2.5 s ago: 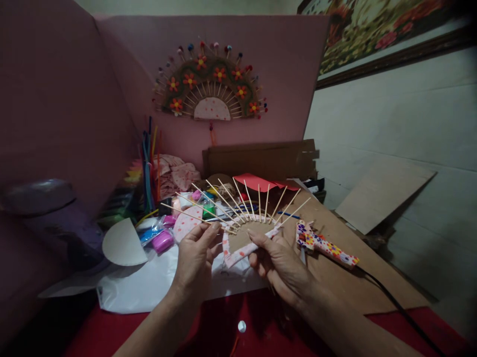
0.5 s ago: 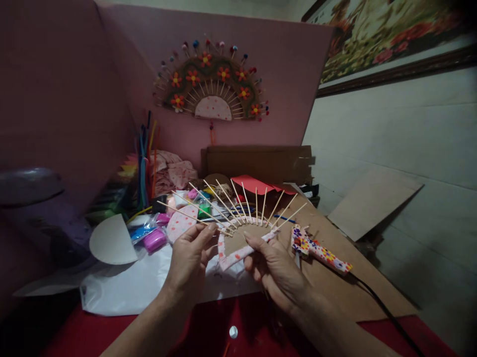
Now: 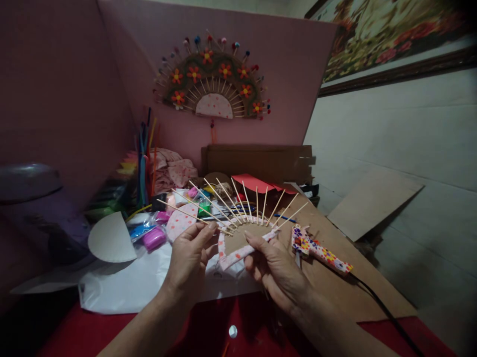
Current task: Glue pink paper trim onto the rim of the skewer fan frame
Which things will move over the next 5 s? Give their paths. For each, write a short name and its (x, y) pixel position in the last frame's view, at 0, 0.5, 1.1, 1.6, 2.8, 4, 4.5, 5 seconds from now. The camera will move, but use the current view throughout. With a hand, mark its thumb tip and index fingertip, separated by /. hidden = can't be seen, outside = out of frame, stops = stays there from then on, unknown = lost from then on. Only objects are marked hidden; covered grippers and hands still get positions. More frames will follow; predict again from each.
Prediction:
right hand: (247, 231)/(250, 248) (247, 231)/(250, 247) (246, 233)/(244, 252) stops

